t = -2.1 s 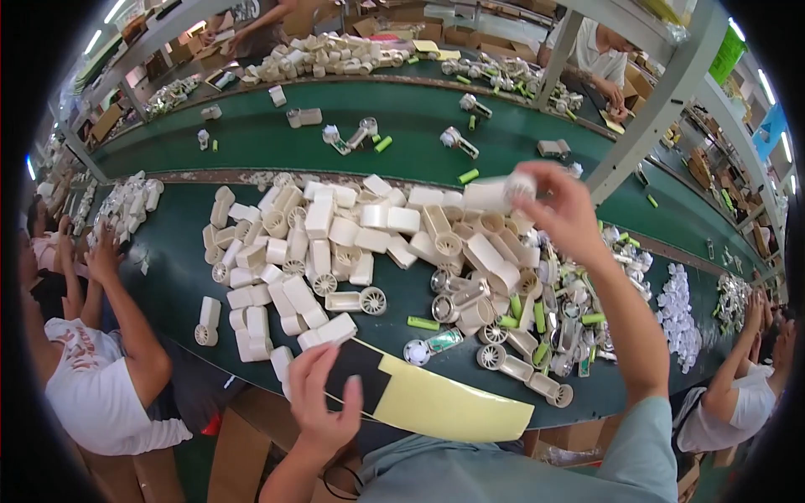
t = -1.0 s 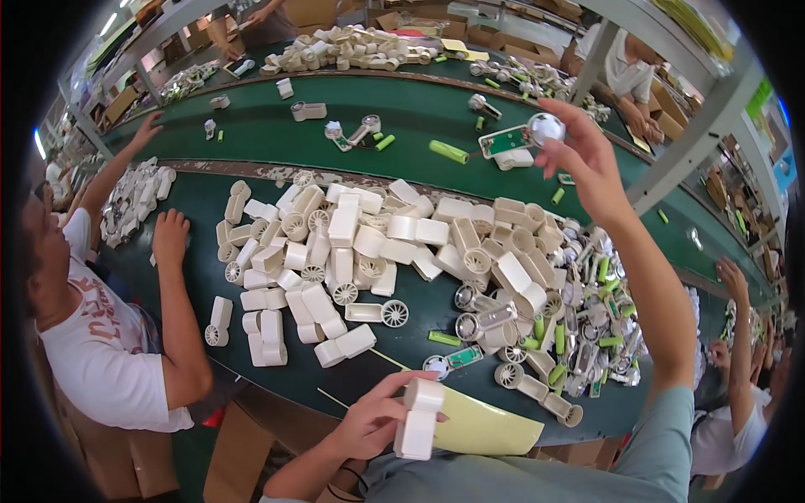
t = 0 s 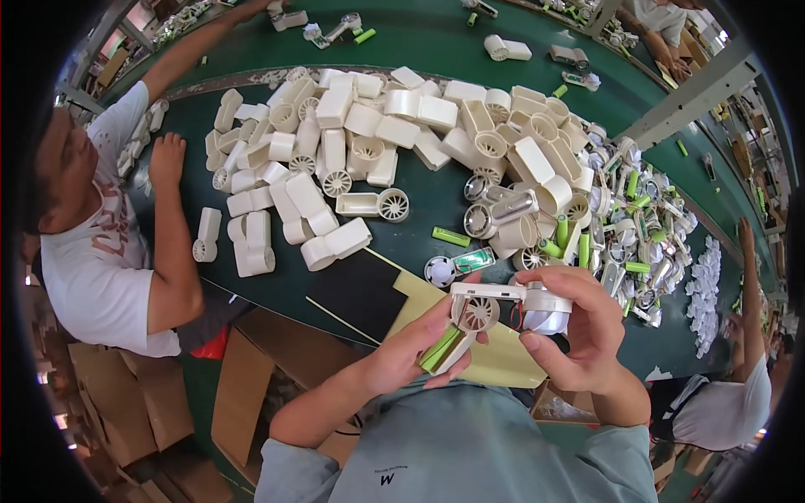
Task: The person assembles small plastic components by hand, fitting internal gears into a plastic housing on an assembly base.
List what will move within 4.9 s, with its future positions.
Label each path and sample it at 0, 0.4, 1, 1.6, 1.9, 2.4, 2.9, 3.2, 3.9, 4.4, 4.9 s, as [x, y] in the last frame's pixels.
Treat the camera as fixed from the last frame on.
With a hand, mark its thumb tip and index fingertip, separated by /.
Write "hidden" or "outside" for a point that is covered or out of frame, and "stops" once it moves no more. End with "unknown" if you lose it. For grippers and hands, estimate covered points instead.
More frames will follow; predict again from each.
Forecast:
white plastic fan housing: [460, 332] [450, 358] [351, 260] [392, 302] [419, 309] [441, 308] [434, 315] [458, 364] [454, 343] [447, 334] [464, 318]
fan motor and circuit assembly: [509, 299] [495, 304] [300, 266] [350, 287] [384, 285] [408, 285] [422, 282] [452, 310] [458, 316] [456, 313] [469, 324]
yellow sheet with black foam pads: [421, 317] [421, 317] [447, 330] [424, 329] [418, 311] stops
small black foam pad: hidden hidden hidden [443, 332] [441, 334] [418, 331] [419, 326] [427, 330] [447, 341] hidden hidden
left hand: [445, 307]/[478, 282] [437, 366]/[461, 326] [350, 272]/[361, 248] [378, 315]/[386, 271] [403, 321]/[416, 280] [411, 346]/[445, 291] [409, 340]/[436, 294] [438, 370]/[469, 335] [466, 355]/[463, 318] [452, 345]/[453, 316] [465, 349]/[470, 295]
right hand: [527, 337]/[542, 275] [510, 329]/[511, 280] [398, 313]/[392, 287] [453, 343]/[450, 322] [460, 348]/[453, 333] [463, 349]/[436, 338] [499, 312]/[503, 297] [502, 302]/[469, 260] [481, 333]/[478, 300] [492, 335]/[475, 303] [493, 286]/[469, 283]

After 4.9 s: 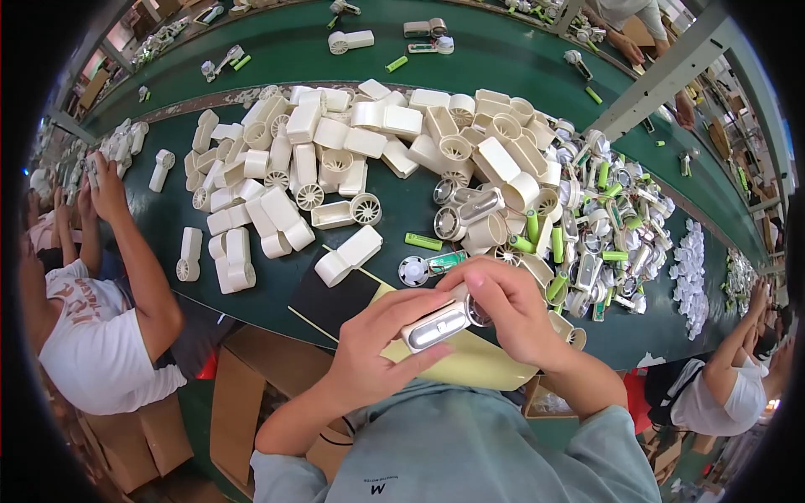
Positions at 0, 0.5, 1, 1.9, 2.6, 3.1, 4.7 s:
white plastic fan housing: [440, 314] [448, 326] [448, 333] [487, 338] [424, 243] hidden [368, 19]
fan motor and circuit assembly: [447, 322] [455, 347] hidden hidden hidden hidden hidden
white plastic fan housing: [348, 255] [348, 255] [348, 255] [348, 255] [348, 255] [356, 264] [435, 340]
fan motor and circuit assembly: [431, 47] [431, 47] [431, 47] [431, 47] [431, 47] [431, 47] [489, 309]
left hand: [446, 347]/[446, 293] [459, 354]/[440, 303] [462, 351]/[446, 307] [488, 352]/[484, 309] [435, 298]/[415, 239] [365, 277]/[331, 245] [432, 349]/[459, 331]
right hand: [469, 283]/[446, 282] [475, 280]/[455, 299] [502, 283]/[466, 302] [533, 302]/[502, 305] [463, 274]/[428, 206] [433, 44]/[443, 37] [517, 323]/[514, 275]

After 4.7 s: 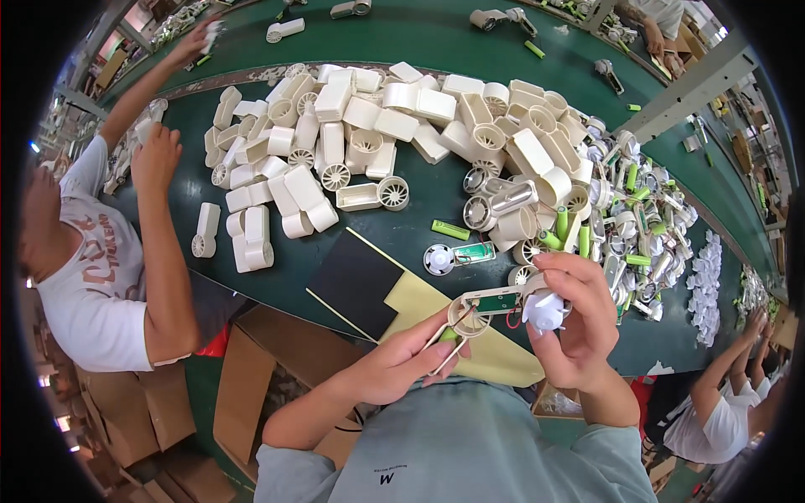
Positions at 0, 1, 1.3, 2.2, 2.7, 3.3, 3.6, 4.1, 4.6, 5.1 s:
white plastic fan housing: [455, 331] [378, 254] [393, 259] [420, 259] [432, 303] [456, 325] [465, 376] [451, 330] [440, 311] [433, 309]
fan motor and circuit assembly: [516, 303] [326, 255] [340, 251] [376, 252] [457, 274] [436, 283] [481, 315] [478, 286] [443, 288] [446, 290]
yellow sheet with black foam pads: [418, 308] [400, 332] [405, 326] [412, 336] [418, 321] stops
small black foam pad: hidden [391, 325] [438, 319] [452, 327] [419, 319] [428, 334] [432, 372] [427, 338] hidden hidden
left hand: [453, 340]/[480, 323] [377, 262]/[379, 234] [389, 268]/[391, 233] [404, 286]/[409, 251] [416, 303]/[442, 276] [409, 340]/[451, 298] [436, 401]/[475, 350] [452, 359]/[453, 312] [454, 323]/[449, 295] [443, 321]/[439, 271]
right hand: [541, 319]/[544, 269] [413, 327]/[406, 316] [458, 324]/[446, 308] [468, 334]/[464, 320] [472, 331]/[443, 319] [531, 279]/[507, 238] [493, 302]/[442, 299] [504, 299]/[505, 264] [490, 303]/[478, 268] [487, 298]/[468, 261]

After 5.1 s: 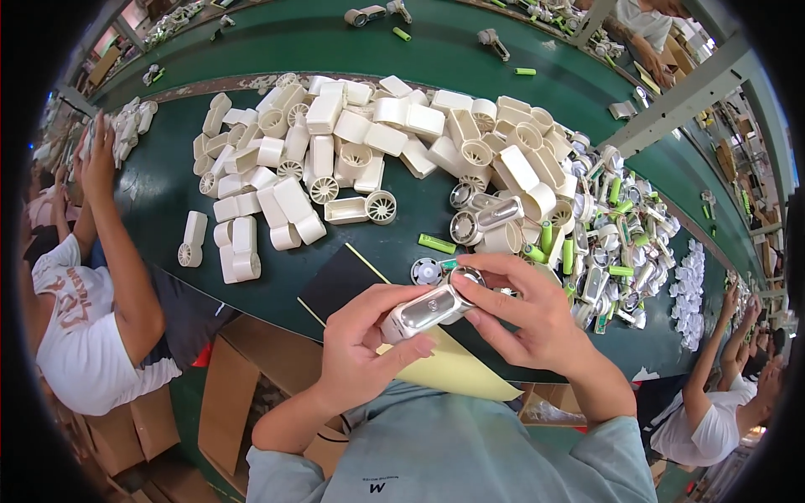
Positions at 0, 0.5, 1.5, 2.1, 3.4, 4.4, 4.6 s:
white plastic fan housing: [421, 324] [465, 303] [471, 302] [481, 298] [479, 319] [504, 343] [505, 342]
fan motor and circuit assembly: [434, 306] [463, 329] [462, 331] hidden hidden hidden hidden
left hand: [431, 336]/[427, 287] [462, 363]/[457, 274] [483, 331]/[462, 278] [482, 326]/[466, 270] [482, 344]/[473, 294] [484, 356]/[482, 313] [486, 355]/[481, 316]
right hand: [474, 313]/[455, 278] [507, 273]/[477, 275] [524, 252]/[483, 270] [536, 246]/[487, 262] [523, 270]/[488, 288] [547, 304]/[512, 308] [546, 299]/[512, 305]

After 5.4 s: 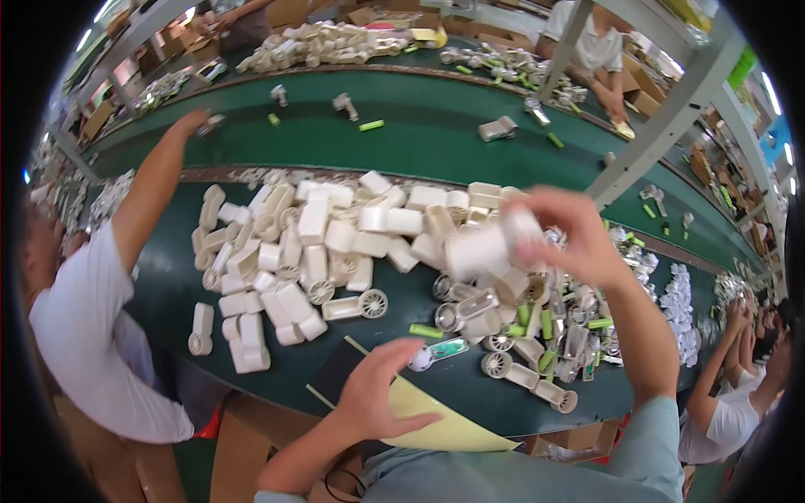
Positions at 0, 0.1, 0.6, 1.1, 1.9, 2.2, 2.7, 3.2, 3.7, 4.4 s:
white plastic fan housing: [491, 245] [511, 157] [487, 144] stops
fan motor and circuit assembly: [537, 111] [537, 111] [537, 111] [515, 129] [598, 159] [633, 315] [576, 373] [493, 434] [499, 376] [488, 382]
fan motor and circuit assembly: [465, 309] [465, 309] [465, 309] [457, 316] [324, 295] [413, 272] [420, 316] stops
white plastic fan housing: hidden hidden hidden hidden hidden hidden [408, 303] [454, 406] [456, 412] [451, 425]
yellow sheet with black foam pads: [415, 409] [415, 413] [445, 396] stops
left hand: [440, 406]/[423, 346] [418, 433]/[431, 384] [419, 395]/[410, 363] [437, 348]/[431, 309] [306, 280]/[322, 230] [437, 311]/[440, 273] [390, 299]/[391, 268] [461, 384]/[469, 371] [451, 423]/[458, 378] [439, 436]/[448, 397]
right hand: [519, 253]/[510, 213] [519, 166]/[526, 147] [544, 139]/[551, 131] [521, 138]/[511, 118] [588, 164]/[583, 157] [654, 321]/[622, 290] [570, 387]/[561, 356] [508, 446]/[492, 424] [522, 388]/[514, 372] [516, 384]/[509, 373]

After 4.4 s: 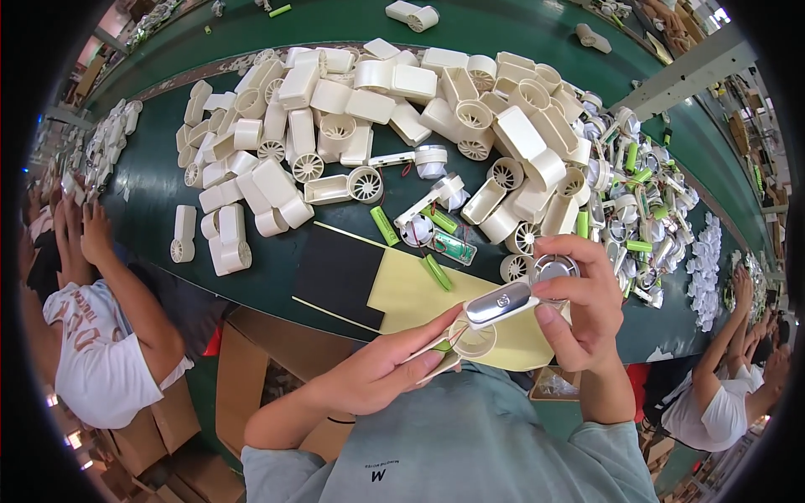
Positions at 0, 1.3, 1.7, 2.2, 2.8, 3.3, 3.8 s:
fan motor and circuit assembly: [518, 292] [302, 252] [304, 249] [388, 265] [399, 266] [402, 262] [403, 259]
white plastic fan housing: [458, 345] [359, 248] [360, 251] [412, 293] [431, 299] [417, 310] [417, 299]
yellow sheet with black foam pads: [418, 297] [426, 305] [433, 306] [430, 340] stops
small black foam pad: hidden [434, 324] [432, 325] [392, 327] [397, 326] [413, 323] hidden
left hand: [441, 358]/[457, 307] [353, 262]/[351, 223] [352, 262]/[353, 229] [389, 328]/[413, 272] [397, 339]/[431, 280] [395, 322]/[430, 283] [396, 319]/[426, 272]
right hand: [546, 301]/[540, 284] [442, 323]/[443, 309] [451, 344]/[440, 323] [427, 339]/[409, 316] [445, 346]/[416, 328] [439, 317]/[427, 308] [435, 320]/[419, 312]

